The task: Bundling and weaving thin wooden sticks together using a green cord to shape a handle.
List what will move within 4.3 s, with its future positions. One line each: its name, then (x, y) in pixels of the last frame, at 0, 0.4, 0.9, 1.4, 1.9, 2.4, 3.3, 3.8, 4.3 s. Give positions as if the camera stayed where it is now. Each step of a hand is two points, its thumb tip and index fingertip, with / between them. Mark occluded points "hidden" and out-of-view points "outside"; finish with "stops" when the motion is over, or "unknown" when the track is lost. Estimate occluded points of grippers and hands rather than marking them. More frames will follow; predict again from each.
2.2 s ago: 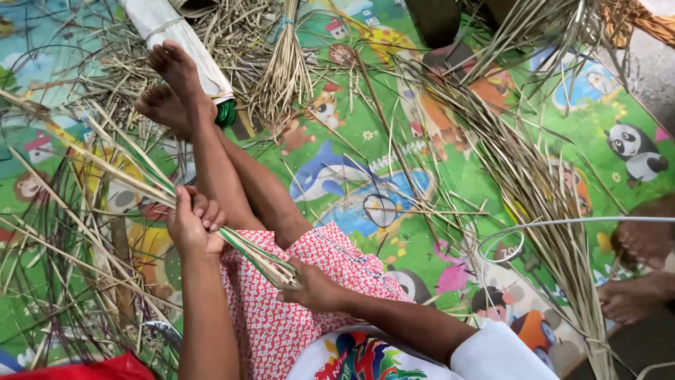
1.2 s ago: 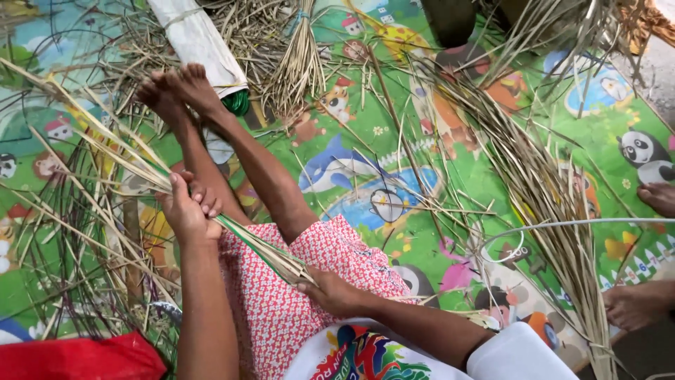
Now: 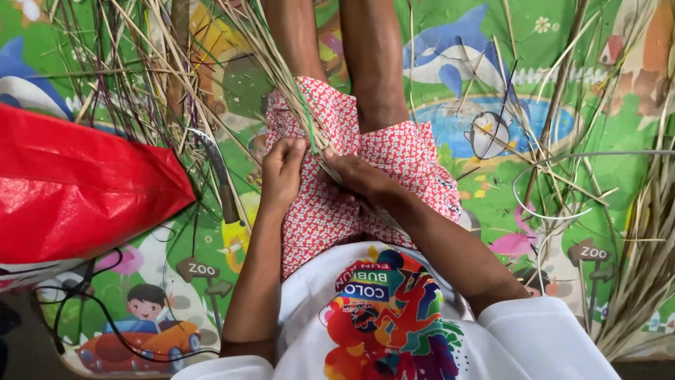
bundle of thin tan sticks with green strands: (314, 135) (304, 143) (296, 163) (293, 162) (305, 171) (311, 176) (308, 174) (301, 169) (297, 159)
long flat tan strip: hidden hidden hidden hidden hidden hidden (313, 42) (327, 75) (324, 47)
left hand: (303, 141)/(307, 146) (302, 152)/(299, 156) (286, 152)/(284, 172) (273, 141)/(290, 148) (307, 151)/(289, 171) (310, 153)/(291, 174) (318, 125)/(328, 98) (258, 135)/(272, 158) (190, 160)/(215, 179)
right hand: (328, 149)/(329, 186) (314, 165)/(317, 191) (298, 193)/(318, 185) (308, 179)/(312, 198) (336, 225)/(338, 208) (451, 276)/(447, 230) (323, 126)/(330, 129) (286, 142)/(274, 136) (277, 102)/(277, 100)

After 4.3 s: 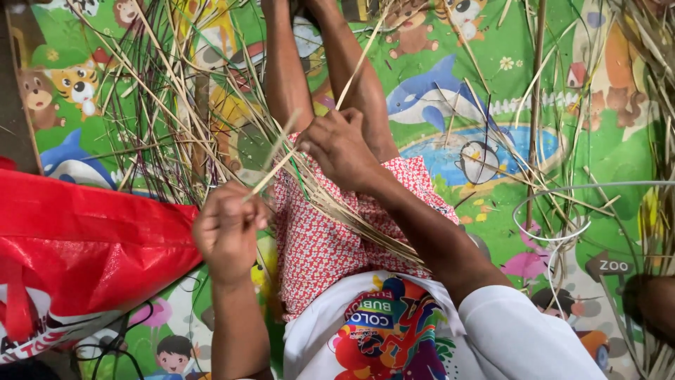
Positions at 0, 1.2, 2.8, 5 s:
long flat tan strip: (340, 102) (140, 201) (291, 130) hidden
left hand: (231, 195)/(249, 210) outside (281, 162)/(276, 164) (57, 266)/(55, 234)
right hand: (301, 147)/(301, 145) (379, 107)/(391, 107) (296, 158)/(281, 147) (368, 90)/(377, 63)

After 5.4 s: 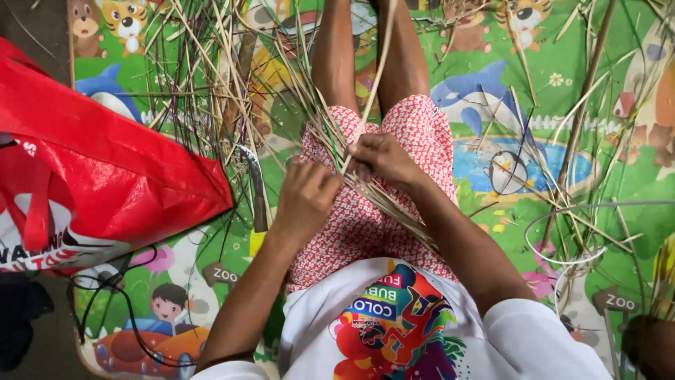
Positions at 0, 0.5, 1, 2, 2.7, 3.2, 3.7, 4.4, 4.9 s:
long flat tan strip: (366, 114) (359, 145) (374, 123) stops
thin green strip: hidden hidden hidden hidden hidden hidden hidden (327, 95) (329, 121)
left hand: (338, 177)/(332, 181) (239, 157)/(238, 150) (247, 136)/(239, 129) (120, 45)/(110, 26) (235, 164)/(237, 165) (248, 158)/(241, 161) (237, 153)/(236, 157) (324, 151)/(323, 148) (214, 193)/(222, 170)
right hand: (360, 139)/(354, 157) (371, 172)/(376, 183) (407, 168)/(408, 163) (391, 133)/(389, 129) (387, 145)/(387, 139) (355, 157)/(356, 151) (367, 153)/(369, 148) (336, 149)/(335, 149) (423, 82)/(421, 85)

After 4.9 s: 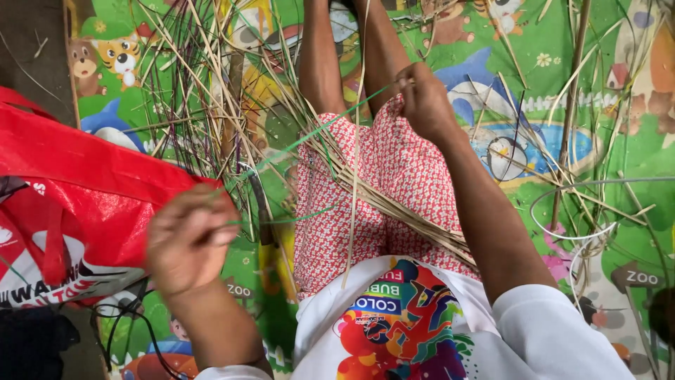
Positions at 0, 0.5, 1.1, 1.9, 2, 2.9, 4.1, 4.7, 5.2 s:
long flat tan strip: (358, 127) (358, 127) (358, 127) (358, 127) (358, 127) (338, 116) (391, 71) (425, 84) (388, 59)
thin green strip: (311, 134) (331, 115) (357, 90) hidden hidden (388, 148) (385, 68) (419, 88) (382, 63)
left hand: (203, 219)/(208, 197) outside/(29, 253) (325, 137)/(330, 134) (230, 173)/(228, 182) (312, 191)/(301, 194) (332, 174)/(330, 171) (369, 99)/(390, 89) (379, 159)/(381, 166) (367, 123)/(370, 128)
right hand: (402, 81)/(402, 84) (403, 101)/(402, 101) (344, 120)/(338, 120) outside (564, 7)/(569, 10) (391, 111)/(385, 115) (397, 46)/(407, 41) outside (386, 59)/(371, 51)

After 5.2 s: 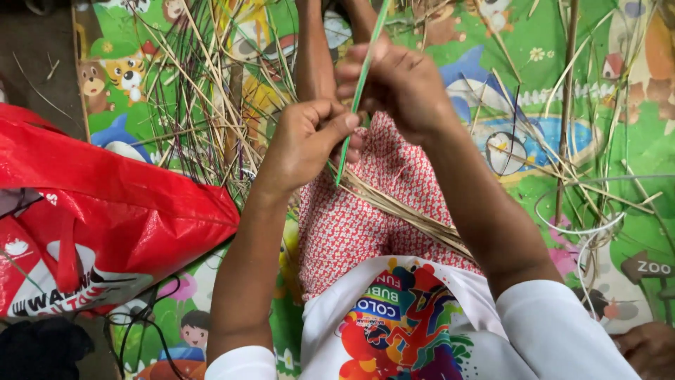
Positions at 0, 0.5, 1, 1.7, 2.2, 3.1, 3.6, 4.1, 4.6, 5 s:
long flat tan strip: (369, 58) (387, 42) (376, 39) (395, 24) (375, 94) (361, 128) (379, 124) (375, 126) (380, 120) (381, 116)
thin green strip: (367, 63) (376, 52) (373, 49) (377, 75) (373, 93) (364, 104) (375, 110) (377, 116) (383, 109) (384, 105)
left hand: (355, 122)/(359, 127) (367, 138)/(369, 128) (358, 131)/(360, 135) (331, 201)/(329, 211) (254, 317)/(250, 325) (252, 328)/(252, 305) (333, 174)/(334, 166) (343, 182)/(342, 164) (348, 183)/(348, 176) (350, 182)/(348, 183)
right hand: (371, 59)/(357, 53) (368, 76)/(363, 87) (362, 84)/(356, 94) (388, 35)/(386, 44) (415, 9)/(413, 13) (383, 51)/(389, 58) (419, 35)/(418, 42) (426, 27)/(423, 34) stops

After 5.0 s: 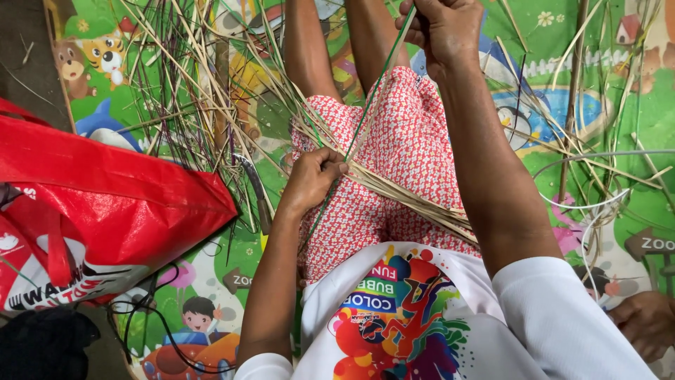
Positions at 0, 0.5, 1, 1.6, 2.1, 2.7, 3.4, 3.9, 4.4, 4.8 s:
bundle of thin tan sticks with green strands: (359, 173) (359, 173) (359, 173) (359, 173) (359, 173) (359, 173) (359, 173) (359, 173) (359, 173) (321, 164)
long flat tan strip: (376, 95) (340, 88) (342, 80) (353, 80) (355, 80) (353, 81) (372, 91) (367, 97) (368, 101) (360, 89)
thin green strip: (378, 84) (328, 116) (336, 104) (340, 115) (337, 118) (334, 121) (369, 93) (338, 144) (336, 142) hidden
left hand: (344, 168)/(343, 169) (329, 132)/(326, 128) (332, 134)/(318, 120) (329, 145)/(331, 140) (330, 146)/(326, 132) (327, 147)/(329, 142) (316, 170)/(316, 162) (325, 162)/(324, 158) (324, 163)/(321, 160) (319, 161)/(319, 161)
right hand: outside/(414, 1) (337, 111)/(338, 110) (335, 114)/(330, 110) (341, 97)/(344, 103) (342, 95)/(346, 101) (339, 98)/(342, 104) (398, 45)/(403, 59) (346, 158)/(348, 151) (345, 165)/(341, 157) (333, 157)/(324, 152)

